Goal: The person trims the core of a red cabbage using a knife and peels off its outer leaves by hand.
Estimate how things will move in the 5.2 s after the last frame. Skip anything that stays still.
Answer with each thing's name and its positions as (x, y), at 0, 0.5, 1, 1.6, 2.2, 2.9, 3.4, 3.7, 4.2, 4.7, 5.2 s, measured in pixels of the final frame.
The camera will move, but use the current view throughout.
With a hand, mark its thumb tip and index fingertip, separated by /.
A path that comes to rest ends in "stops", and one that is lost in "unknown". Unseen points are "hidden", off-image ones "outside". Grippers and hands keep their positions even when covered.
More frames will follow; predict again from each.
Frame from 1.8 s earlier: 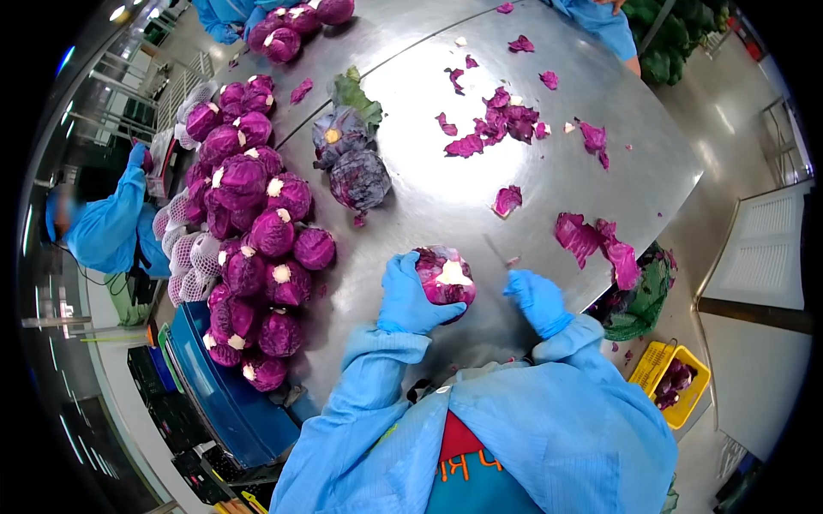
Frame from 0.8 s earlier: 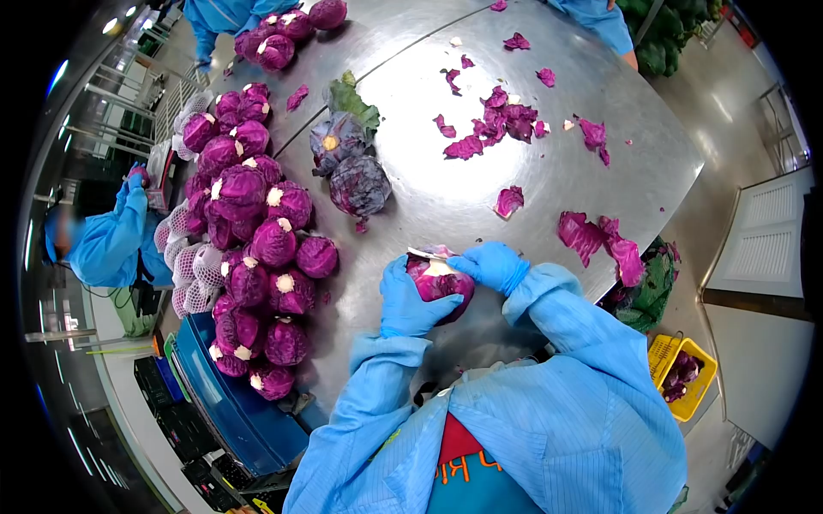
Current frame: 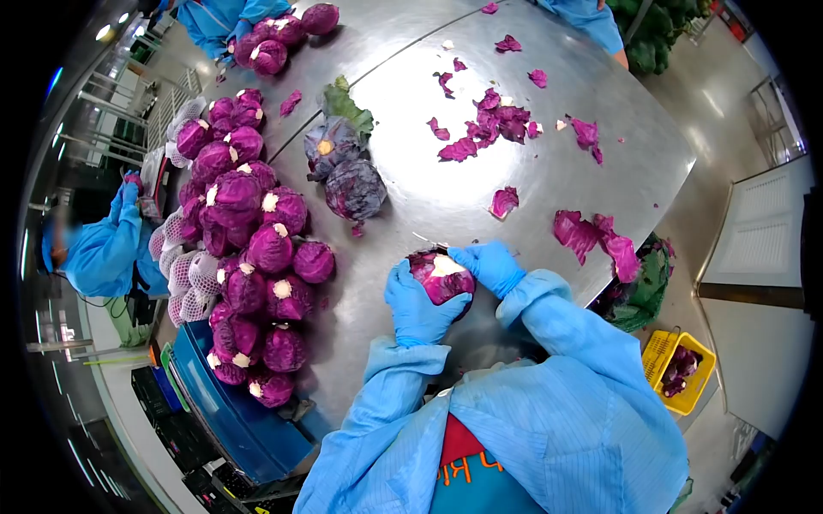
red cabbage: (440, 284) (441, 286) (448, 301) (424, 304) (429, 300) (426, 298) (426, 310) (415, 314) (415, 317) stops
knife: (440, 245) (447, 254) (463, 246) (433, 248) (443, 267) (434, 265) (427, 264) (411, 276) (446, 222) (410, 291) (449, 225)
left hand: (463, 301)/(409, 260) (467, 306)/(415, 262) (468, 334)/(443, 283) (439, 314)/(389, 285) (442, 301)/(397, 280) (464, 319)/(410, 277) (454, 346)/(412, 293) (439, 341)/(398, 288) (441, 358)/(405, 297) (445, 338)/(423, 306) (436, 341)/(414, 317)
right hand: (450, 255)/(462, 266) (457, 264)/(454, 242) (466, 234)/(466, 226) (430, 280)/(426, 264) (443, 270)/(442, 266) (450, 255)/(451, 251) (433, 291)/(425, 271) (430, 288)/(421, 276) (453, 233)/(448, 217) (430, 300)/(417, 292) (466, 235)/(470, 230)

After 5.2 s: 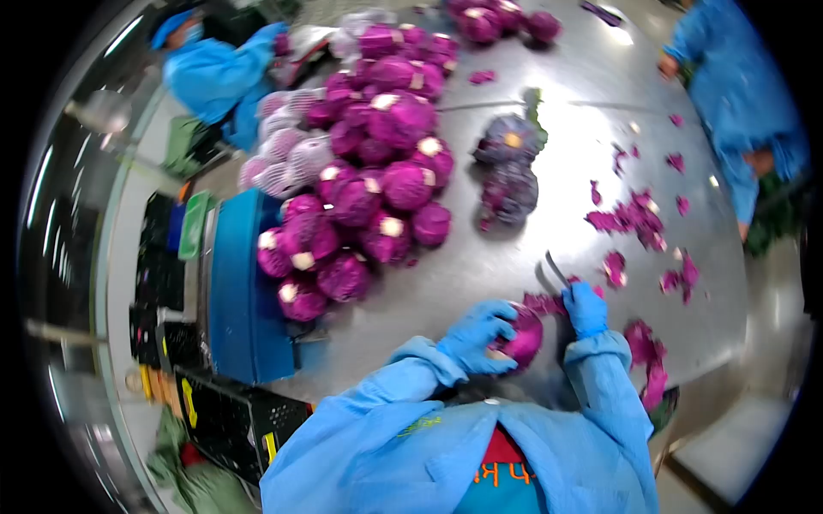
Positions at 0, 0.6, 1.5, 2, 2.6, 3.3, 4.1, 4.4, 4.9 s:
red cabbage: (512, 337) (506, 328) (499, 321) (502, 322) (507, 318) (508, 318) (509, 308) stops
knife: (559, 274) (540, 297) (591, 310) (511, 303) (641, 307) (519, 319) (512, 289) stops
left hand: (512, 362)/(511, 332) (511, 346)/(501, 291) (496, 309)/(480, 272) (506, 312)/(494, 278) (506, 313)/(510, 276) (520, 338)/(493, 283) (520, 326)/(495, 273) stops
right hand: (567, 291)/(572, 289) (525, 323)/(532, 309) (585, 327)/(596, 307) (520, 336)/(522, 312) (622, 332)/(634, 320) (527, 337)/(536, 342) (526, 301)/(533, 319) stops

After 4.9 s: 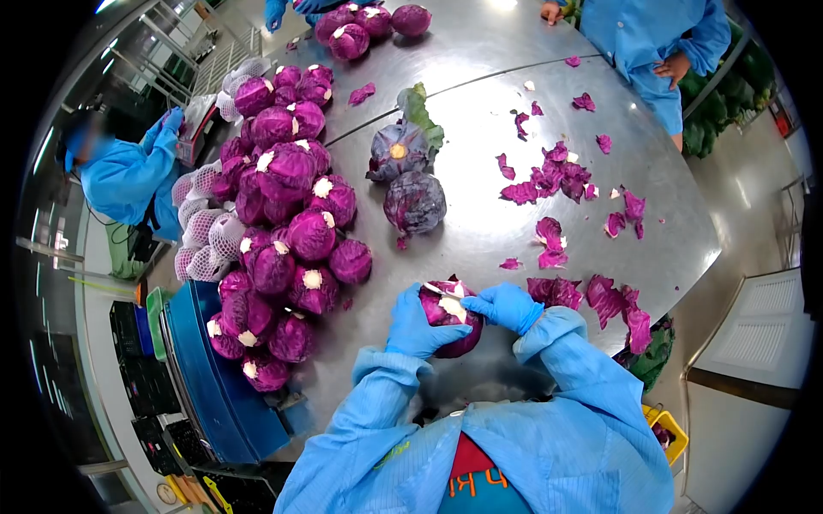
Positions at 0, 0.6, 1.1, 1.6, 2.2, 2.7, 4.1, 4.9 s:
red cabbage: (450, 317) (452, 318) (449, 333) (442, 329) (444, 336) (445, 332) (436, 345) (448, 349)
knife: (449, 296) (460, 273) (539, 239) (486, 314) (429, 294) (431, 276) (455, 304) (428, 292)
left hand: (463, 331)/(425, 288) (467, 333)/(424, 286) (457, 373)/(425, 303) (450, 364)/(417, 299) (452, 360)/(428, 302) (458, 338)/(406, 289) (448, 368)/(408, 310) (457, 380)/(420, 307)
right hand: (463, 303)/(481, 314) (461, 300)/(469, 283) (538, 263)/(543, 247) (461, 336)/(479, 324) (448, 325)/(431, 291) (445, 287)/(446, 278) (453, 339)/(450, 313) (436, 316)/(444, 313)

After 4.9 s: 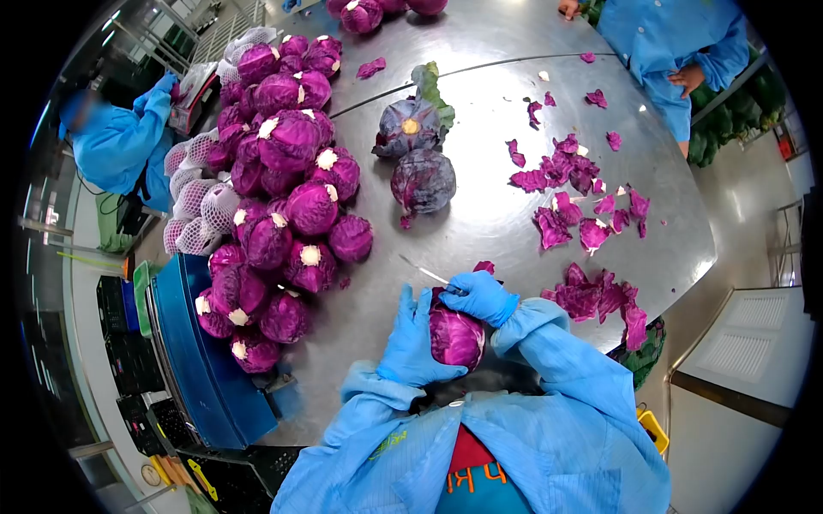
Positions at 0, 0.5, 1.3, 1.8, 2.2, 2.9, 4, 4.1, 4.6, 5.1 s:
red cabbage: (453, 335) (445, 335) (454, 328) (455, 333) (462, 333) (471, 334) stops
knife: (433, 275) (538, 229) (483, 279) (480, 280) (436, 277) (484, 289) (479, 306) (483, 306) (493, 299) (505, 297)
left hand: (460, 368)/(426, 290) (453, 369)/(419, 301) (468, 349)/(423, 296) (465, 362)/(427, 304) (478, 361)/(441, 298) (486, 361)/(452, 299) (481, 351)/(438, 294) (485, 352)/(442, 295) (489, 356)/(453, 298) (487, 354)/(445, 298)
right hand: (441, 300)/(449, 297) (536, 253)/(546, 241) (488, 305)/(492, 291) (466, 306)/(474, 296) (454, 301)/(460, 297) (476, 309)/(488, 301) (486, 316)/(489, 312) (487, 319)/(494, 315) stops

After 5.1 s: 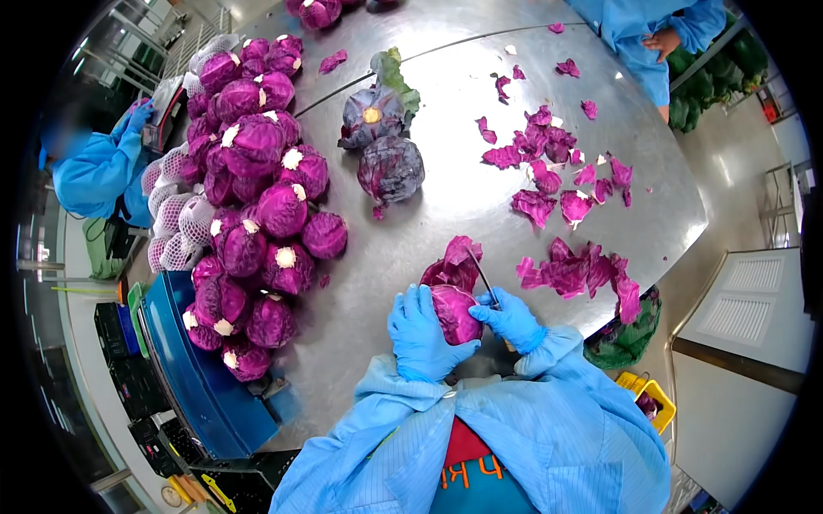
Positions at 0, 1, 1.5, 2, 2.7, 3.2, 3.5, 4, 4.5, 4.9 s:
red cabbage: (450, 317) (424, 320) (428, 319) (424, 317) (411, 310) (409, 311) (405, 312) (401, 332) (408, 330) (403, 344)
knife: (485, 280) (472, 297) (465, 305) (488, 283) (494, 287) (434, 312) (500, 280) (478, 231) (481, 225) (498, 227)
left hand: (471, 341)/(422, 287) (433, 354)/(393, 292) (438, 351)/(400, 291) (439, 338)/(395, 290) (412, 306)/(400, 290) (415, 308)/(401, 290) (409, 310)/(399, 290) (398, 363)/(381, 301) (437, 334)/(395, 291) (421, 364)/(389, 306)
right hand: (471, 306)/(478, 305) (509, 291)/(510, 268) (457, 328)/(461, 314) (475, 321)/(480, 311) (474, 302)/(486, 280) (442, 320)/(442, 298) (483, 290)/(488, 282) (476, 253)/(487, 254) (484, 247)/(496, 246) (483, 246)/(493, 216)

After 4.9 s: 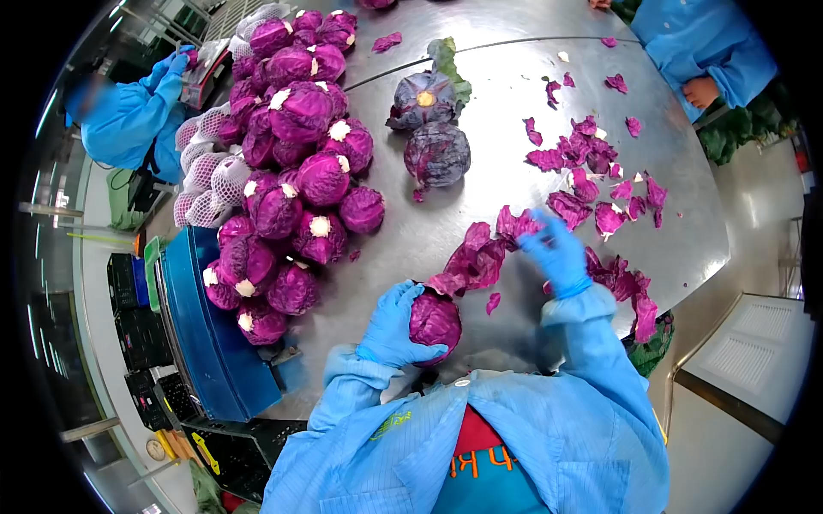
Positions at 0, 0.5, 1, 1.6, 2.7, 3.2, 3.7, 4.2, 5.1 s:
red cabbage: (428, 328) (422, 327) (461, 337) (485, 302) (461, 308) (460, 300) (454, 294) (443, 308) (450, 296)
knife: (536, 226) (455, 272) (521, 268) (521, 267) (564, 266) (495, 301) (502, 318) (580, 272) (542, 256)
left hand: (442, 350)/(420, 288) (434, 352)/(416, 292) (459, 360)/(456, 298) (499, 331)/(461, 279) (467, 340)/(426, 285) (468, 322)/(433, 273) (455, 302)/(423, 265) (404, 298)/(437, 296) (472, 329)/(433, 268)
right hand: (520, 243)/(533, 215) (438, 281)/(454, 279) (505, 275)/(517, 273) (500, 299)/(505, 268) (566, 281)/(573, 274) (488, 330)/(495, 302) (509, 337)/(514, 324) (571, 288)/(583, 257) (509, 299)/(503, 294)

